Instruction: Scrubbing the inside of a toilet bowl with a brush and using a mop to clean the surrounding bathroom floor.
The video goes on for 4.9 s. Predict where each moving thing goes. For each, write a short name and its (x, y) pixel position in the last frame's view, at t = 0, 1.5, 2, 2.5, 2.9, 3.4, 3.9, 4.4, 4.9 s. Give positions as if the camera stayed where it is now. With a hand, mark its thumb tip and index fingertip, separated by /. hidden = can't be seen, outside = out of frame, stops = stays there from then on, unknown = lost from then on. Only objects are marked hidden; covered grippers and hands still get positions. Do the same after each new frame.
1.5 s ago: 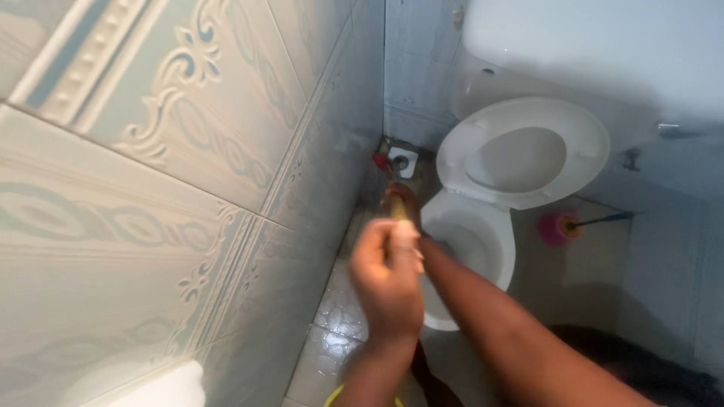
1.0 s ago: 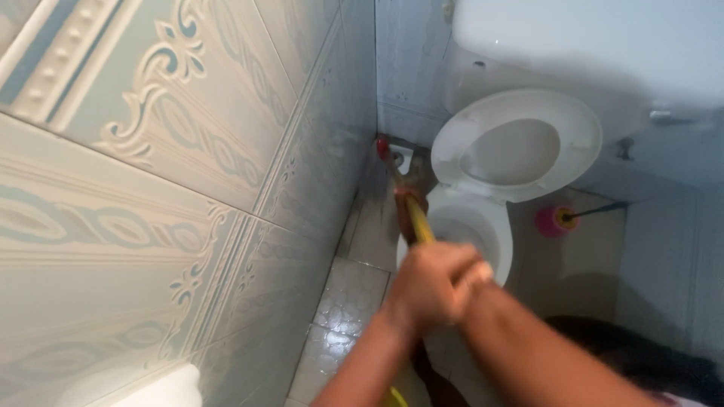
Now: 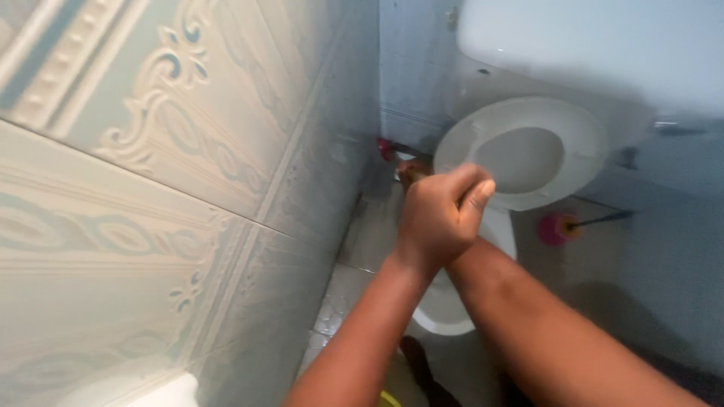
mop with wooden handle and red head: (407, 167) outside outside (579, 329) (640, 265) outside (609, 267) (674, 331) (689, 255)
left hand: (489, 176)/(483, 181) outside outside outside outside outside outside outside outside
right hand: (428, 177)/(416, 174) (390, 371)/(392, 362) (485, 350)/(484, 340) (525, 301)/(520, 299) (548, 237)/(554, 230) outside (554, 238)/(550, 244) (567, 302)/(564, 313) (602, 226)/(596, 223)

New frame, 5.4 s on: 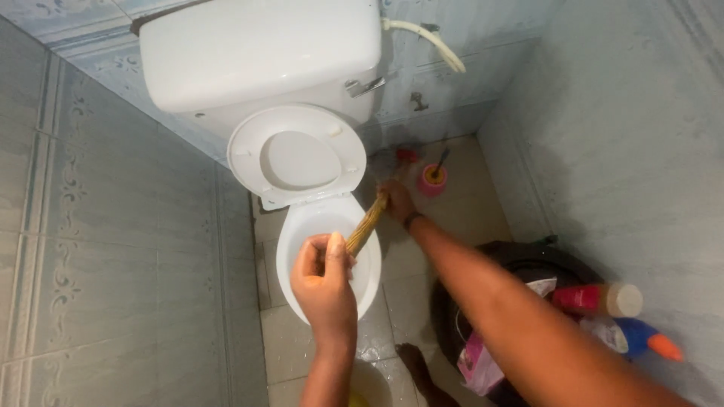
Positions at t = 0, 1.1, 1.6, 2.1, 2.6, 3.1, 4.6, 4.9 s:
mop with wooden handle and red head: (374, 213) outside outside outside outside outside outside outside
left hand: (336, 238)/(344, 246) outside outside outside outside outside outside outside
right hand: (384, 185)/(383, 187) (383, 346)/(372, 340) outside outside outside outside outside outside

